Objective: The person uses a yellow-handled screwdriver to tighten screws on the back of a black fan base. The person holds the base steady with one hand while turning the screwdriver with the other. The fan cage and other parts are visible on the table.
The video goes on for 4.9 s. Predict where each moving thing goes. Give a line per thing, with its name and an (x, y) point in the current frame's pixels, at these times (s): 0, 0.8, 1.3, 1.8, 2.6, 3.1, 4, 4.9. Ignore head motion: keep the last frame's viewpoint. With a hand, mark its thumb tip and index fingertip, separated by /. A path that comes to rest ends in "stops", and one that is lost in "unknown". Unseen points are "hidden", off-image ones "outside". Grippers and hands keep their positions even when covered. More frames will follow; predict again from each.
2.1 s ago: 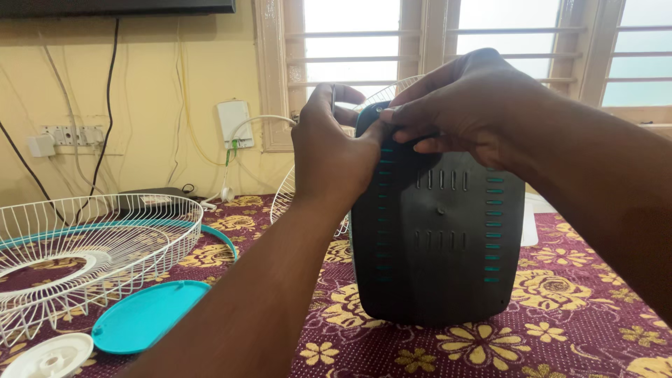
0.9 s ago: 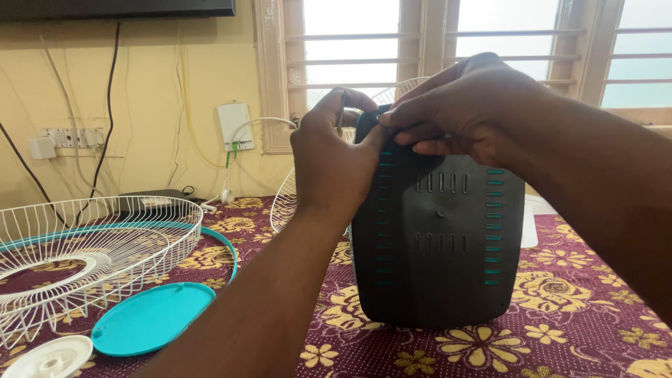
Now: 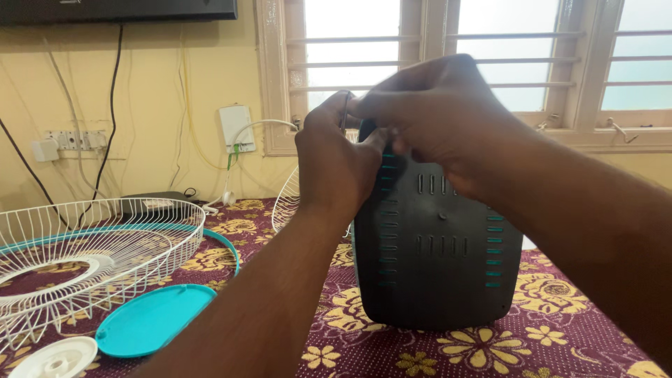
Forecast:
yellow-handled screwdriver: (344, 113) (346, 118) (347, 118) (527, 110) (434, 371) (446, 341) (462, 94) (432, 88)
left hand: (388, 128)/(370, 118) (388, 131)/(375, 110) (388, 126)/(370, 115) (390, 127)/(373, 121) (387, 124)/(368, 114) (388, 128)/(356, 109) (390, 127)/(369, 123) (389, 126)/(370, 124)
right hand: (361, 113)/(367, 118) (355, 106)/(353, 105) (356, 89)/(354, 94) (526, 108)/(525, 100) (449, 377)/(447, 359) (473, 362)/(451, 309) (475, 97)/(472, 77) (431, 72)/(436, 61)

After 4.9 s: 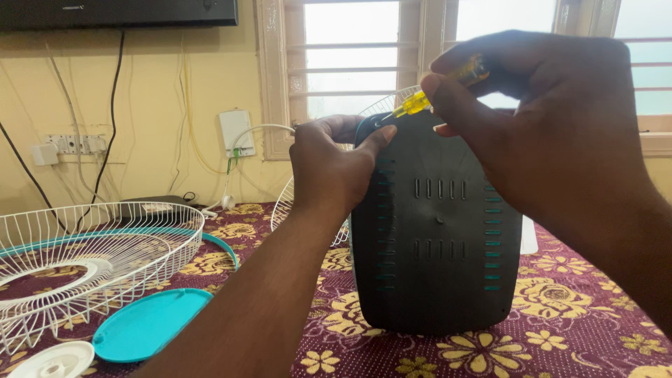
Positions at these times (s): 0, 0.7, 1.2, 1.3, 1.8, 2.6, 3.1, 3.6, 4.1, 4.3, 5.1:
yellow-handled screwdriver: (430, 94) (420, 87) (423, 83) (424, 80) (426, 74) (413, 78) (411, 80) (415, 68) (412, 78) (409, 84) (409, 77)
left hand: (389, 130)/(370, 128) (392, 132)/(371, 128) (391, 136)/(372, 132) (391, 134)/(372, 132) (391, 133)/(371, 131) (390, 134)/(372, 130) (391, 133)/(372, 131) (393, 133)/(347, 102) (387, 130)/(367, 114) (386, 131)/(368, 115) (390, 131)/(365, 131)
right hand: (429, 80)/(435, 68) (406, 75)/(443, 80) (454, 41)/(425, 67) (449, 43)/(438, 69) (436, 31)/(469, 106) (432, 49)/(468, 52) (417, 57)/(448, 106) (434, 47)/(427, 63) (431, 48)/(448, 68) (411, 54)/(438, 65) (432, 65)/(417, 49)

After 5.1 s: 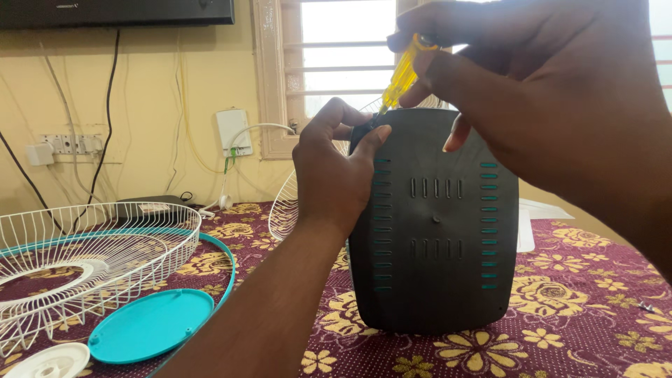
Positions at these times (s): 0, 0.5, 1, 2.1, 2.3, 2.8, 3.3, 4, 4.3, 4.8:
yellow-handled screwdriver: (405, 73) (405, 79) (405, 86) (404, 77) (394, 92) (396, 104) (407, 99) (392, 82) (398, 90) (403, 93)
left hand: (387, 129)/(362, 129) (387, 130)/(362, 130) (388, 127)/(363, 127) (388, 131)/(365, 131) (387, 127)/(366, 127) (386, 128)/(365, 128) (392, 108)/(364, 97) (400, 111)/(380, 108) (381, 123)/(358, 112) (386, 131)/(372, 121)
right hand: (429, 61)/(413, 44) (414, 57)/(430, 45) (411, 69)/(440, 74) (420, 65)/(454, 72) (415, 80)/(409, 66) (389, 93)/(429, 105) (409, 71)/(477, 101) (392, 78)/(390, 48) (399, 71)/(426, 53) (391, 79)/(435, 62)

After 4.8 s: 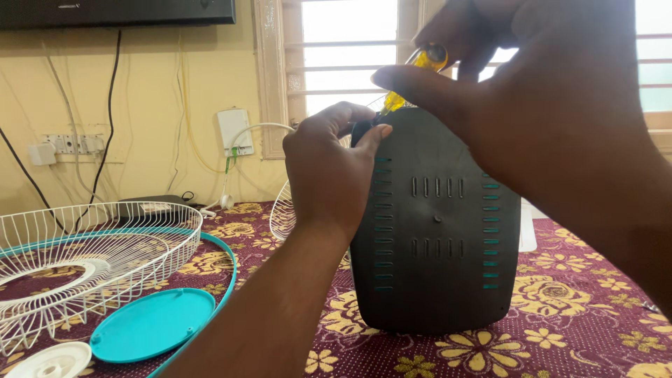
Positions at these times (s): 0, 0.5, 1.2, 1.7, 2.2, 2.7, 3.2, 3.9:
yellow-handled screwdriver: (403, 90) (395, 91) (396, 95) (397, 98) (398, 110) (400, 109) (418, 85) (419, 94)
left hand: (386, 129)/(372, 119) (387, 126)/(359, 100) (386, 127)/(369, 113) stops
right hand: (392, 75)/(436, 58) (404, 71)/(398, 55) (396, 75)/(412, 71) (393, 82)/(433, 77) (392, 99)/(451, 116) (399, 88)/(455, 96) (436, 77)/(424, 71) (428, 102)/(419, 79)

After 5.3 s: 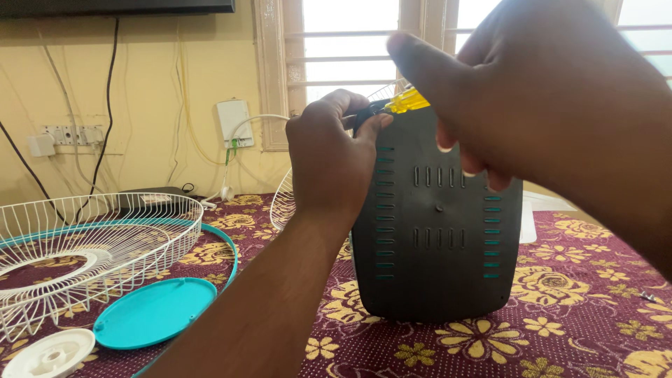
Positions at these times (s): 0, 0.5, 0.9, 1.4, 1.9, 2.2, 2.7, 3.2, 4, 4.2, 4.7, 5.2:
yellow-handled screwdriver: (414, 99) (431, 69) (420, 82) (418, 85) (419, 85) (414, 86) (423, 71) (415, 82) (429, 81) (473, 57) (437, 65) (431, 77)
right hand: (403, 56)/(474, 140) (449, 66)/(455, 54) (426, 100)/(427, 61) (430, 105)/(423, 66) (431, 110)/(425, 66) (443, 104)/(451, 88) (426, 81)/(424, 76) (421, 72)/(464, 103) (444, 22)/(491, 118) (467, 23)/(494, 69) (456, 67)/(450, 37) (456, 87)/(450, 61)

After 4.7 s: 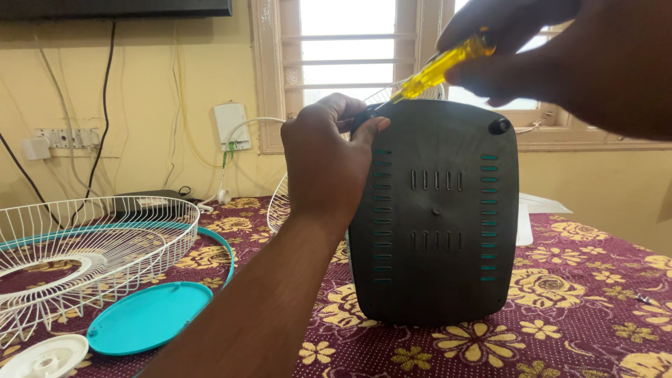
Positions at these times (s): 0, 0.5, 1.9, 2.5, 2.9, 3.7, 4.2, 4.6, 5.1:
yellow-handled screwdriver: (435, 70) (429, 82) (413, 91) (420, 93) (414, 91) (421, 93) (491, 21) (474, 63) (442, 76)
left hand: (384, 120)/(366, 113) (386, 119)/(368, 113) (382, 121)/(363, 114) (383, 120)/(366, 117) (385, 120)/(366, 115) (385, 122)/(366, 115) (387, 122)/(366, 113) (416, 194)/(354, 183) (421, 209)/(388, 219)
right hand: (454, 72)/(448, 43) (454, 93)/(448, 66) (414, 83)/(436, 89) (412, 57)/(459, 111) (411, 62)/(468, 142) (481, 34)/(511, 24) (516, 57)/(512, 80) (497, 63)/(501, 65) (446, 87)/(449, 54)

